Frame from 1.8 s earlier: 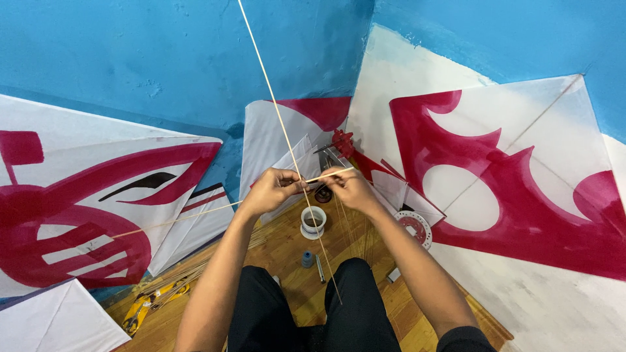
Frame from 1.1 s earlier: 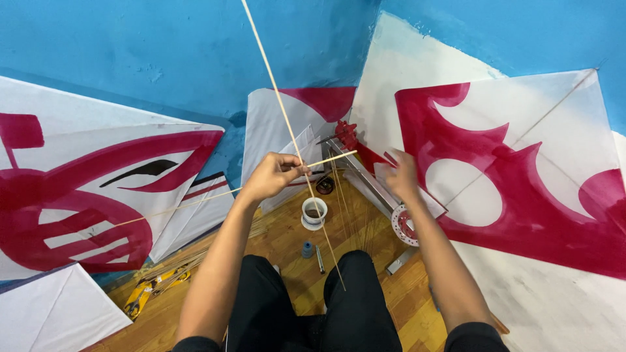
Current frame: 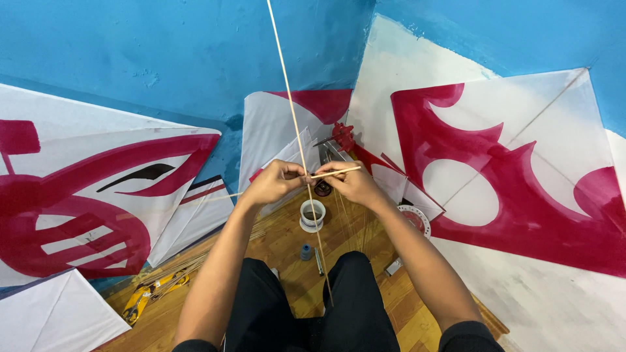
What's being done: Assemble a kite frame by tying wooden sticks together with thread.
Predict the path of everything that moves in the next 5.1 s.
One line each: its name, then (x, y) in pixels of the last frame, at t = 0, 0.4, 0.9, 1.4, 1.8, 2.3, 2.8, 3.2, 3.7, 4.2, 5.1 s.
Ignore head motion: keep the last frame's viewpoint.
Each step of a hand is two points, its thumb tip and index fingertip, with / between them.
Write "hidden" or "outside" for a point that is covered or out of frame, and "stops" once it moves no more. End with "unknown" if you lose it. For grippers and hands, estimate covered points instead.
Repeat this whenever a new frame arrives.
crossed wooden stick kite frame: (307, 178) (267, 174) (304, 178) (290, 178) (293, 179) (300, 185) (300, 191) (302, 188) (278, 179) (305, 186) (305, 188)
left hand: (310, 181)/(313, 182) (269, 178)/(270, 180) (307, 185)/(310, 184) (293, 183)/(295, 183) (300, 180)/(303, 180) (304, 189)/(308, 187) (304, 195)/(309, 195) (307, 190)/(312, 189) (280, 185)/(283, 183) (307, 192)/(313, 189) (306, 193)/(312, 191)
right hand: (321, 177)/(315, 172) (375, 155)/(373, 152) (328, 176)/(323, 173) (339, 176)/(336, 173) (342, 172)/(339, 170) (314, 199)/(308, 171) (318, 182)/(311, 187) (319, 188)/(316, 194) (345, 175)/(341, 175) (319, 185)/(316, 181) (315, 189)/(310, 185)

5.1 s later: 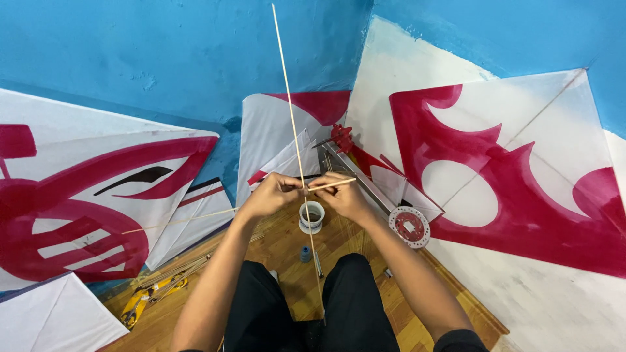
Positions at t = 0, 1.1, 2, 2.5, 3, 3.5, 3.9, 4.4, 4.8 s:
crossed wooden stick kite frame: (304, 190) (304, 197) (273, 198) (304, 210) (307, 204) (241, 190) (287, 198) (243, 185) (243, 187)
left hand: (305, 195)/(311, 193) (302, 202)/(311, 199) (277, 203)/(280, 199) (309, 213)/(312, 213) (310, 207)/(313, 207) (246, 190)/(246, 191) (290, 202)/(291, 202) (248, 186)/(250, 183) (247, 185)/(246, 184)
right hand: (314, 191)/(309, 186) (317, 196)/(313, 190) (337, 209)/(334, 208) (323, 210)/(318, 208) (318, 205)/(314, 202) (376, 185)/(374, 182) (329, 193)/(325, 190) (378, 178)/(376, 174) (381, 166)/(380, 162)

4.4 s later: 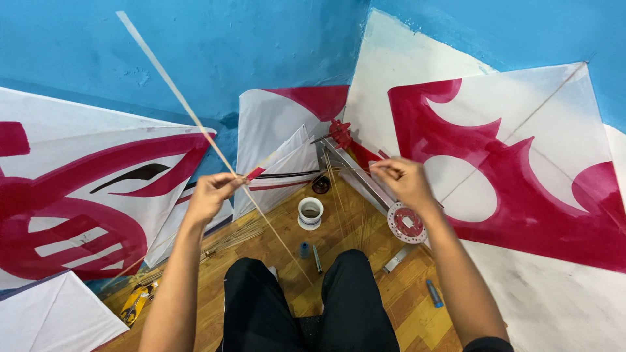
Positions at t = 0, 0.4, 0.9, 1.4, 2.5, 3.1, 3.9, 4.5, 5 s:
crossed wooden stick kite frame: (240, 181) (239, 183) (241, 185) (253, 183) (293, 191) (293, 201) (310, 220) stops
left hand: (245, 182)/(247, 180) (243, 181)/(243, 181) (244, 186)/(244, 185) (255, 184)/(257, 182) (293, 193)/(293, 194) (293, 203)/(295, 202) (312, 222)/(312, 223) stops
right hand: (376, 174)/(374, 170) (379, 162)/(378, 158) (388, 152)/(385, 149) (375, 168)/(371, 165) (305, 195)/(304, 184) (327, 220)/(324, 220) (307, 260)/(305, 263) (304, 260)/(312, 256) (304, 265)/(305, 255)

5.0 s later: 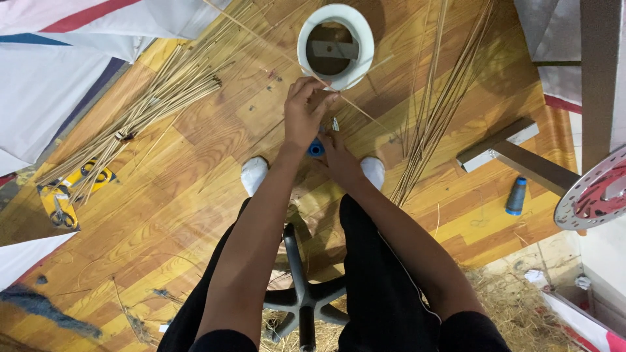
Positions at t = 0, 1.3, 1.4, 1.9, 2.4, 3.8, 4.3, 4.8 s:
crossed wooden stick kite frame: (333, 90) (318, 103) stops
large blue thread spool: (317, 147) outside hidden hidden outside outside outside outside
right hand: (314, 159)/(316, 132) outside outside unknown

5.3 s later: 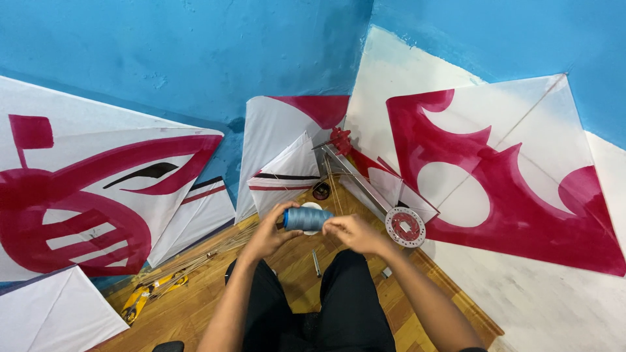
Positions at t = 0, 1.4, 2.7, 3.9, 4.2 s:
large blue thread spool: (308, 219) (315, 229) (303, 214) (285, 219) (273, 211)
left hand: (303, 232)/(299, 204) (304, 239)/(302, 211) (307, 239)/(298, 204) (297, 232)/(286, 213) (288, 220)/(280, 209)
right hand: (328, 228)/(322, 236) (336, 211)/(328, 216) (316, 225)/(315, 237) (305, 237)/(307, 248) (313, 266)/(304, 273)

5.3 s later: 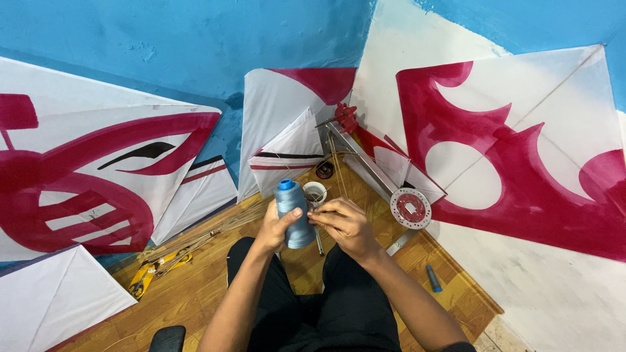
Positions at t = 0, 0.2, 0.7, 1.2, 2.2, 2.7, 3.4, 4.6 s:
crossed wooden stick kite frame: (310, 198) (310, 198) (310, 198) (310, 198) (310, 198) (310, 198) (316, 197) (308, 178)
large blue thread spool: (293, 213) (296, 211) (310, 202) (308, 199) (312, 228) (308, 254) (309, 253) (309, 203)
left hand: (305, 210)/(304, 201) (310, 209)/(306, 194) (322, 221)/(319, 187) (320, 215)/(312, 185) (318, 235)/(313, 221) (311, 262)/(308, 249) (311, 261)/(309, 248) (299, 202)/(297, 195)
right hand: (311, 217)/(309, 215) (314, 215)/(312, 215) (326, 184)/(327, 188) (329, 180)/(325, 182) (330, 209)/(322, 205) (322, 219)/(324, 216) (317, 211)/(316, 209) (307, 193)/(306, 192)

